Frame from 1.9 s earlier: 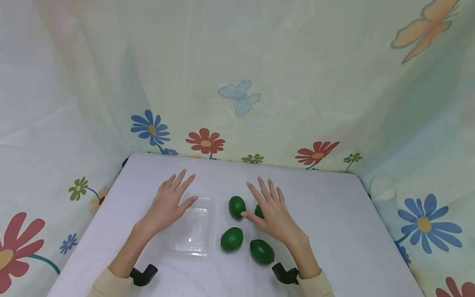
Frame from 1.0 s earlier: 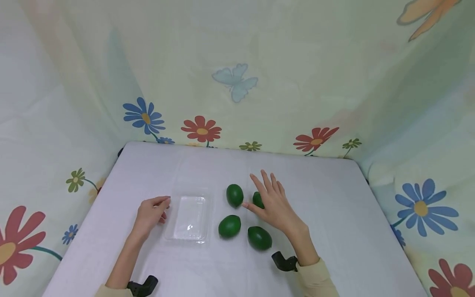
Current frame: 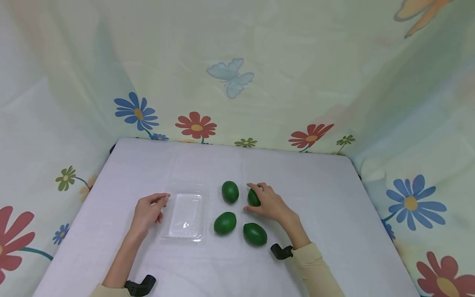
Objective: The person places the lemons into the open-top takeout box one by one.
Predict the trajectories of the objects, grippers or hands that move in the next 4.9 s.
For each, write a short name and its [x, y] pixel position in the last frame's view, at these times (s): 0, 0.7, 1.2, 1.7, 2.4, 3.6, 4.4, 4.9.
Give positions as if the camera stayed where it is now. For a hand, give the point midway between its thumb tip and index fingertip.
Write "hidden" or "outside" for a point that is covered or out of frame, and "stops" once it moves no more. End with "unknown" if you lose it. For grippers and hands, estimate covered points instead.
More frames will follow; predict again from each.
green lemon: [255, 197] [255, 199] [254, 207] [210, 221] [189, 224] [192, 215] [196, 211] [196, 211]
right hand: [256, 197] [258, 198] [255, 206] [209, 224] [188, 229] [200, 224] [237, 209] [253, 224]

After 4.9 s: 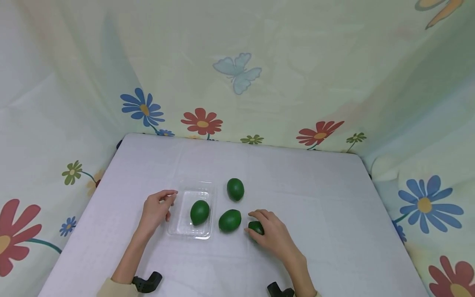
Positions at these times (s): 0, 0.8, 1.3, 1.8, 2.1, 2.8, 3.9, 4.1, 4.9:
green lemon: [258, 230] [257, 232] [259, 231] [240, 226] [214, 225] [193, 220] [196, 223] stops
right hand: [258, 223] [257, 230] [259, 228] [240, 225] [211, 227] [191, 229] [222, 216] [238, 202] [233, 191]

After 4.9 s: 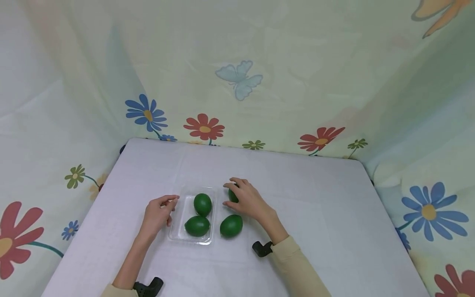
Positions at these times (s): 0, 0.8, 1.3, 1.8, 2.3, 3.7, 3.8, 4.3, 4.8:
green lemon: [235, 194] [234, 194] [218, 208] [190, 206] [184, 208] stops
right hand: [235, 195] [236, 198] [219, 214] [190, 209] [187, 207] [234, 228] [232, 228] [229, 227] [232, 229]

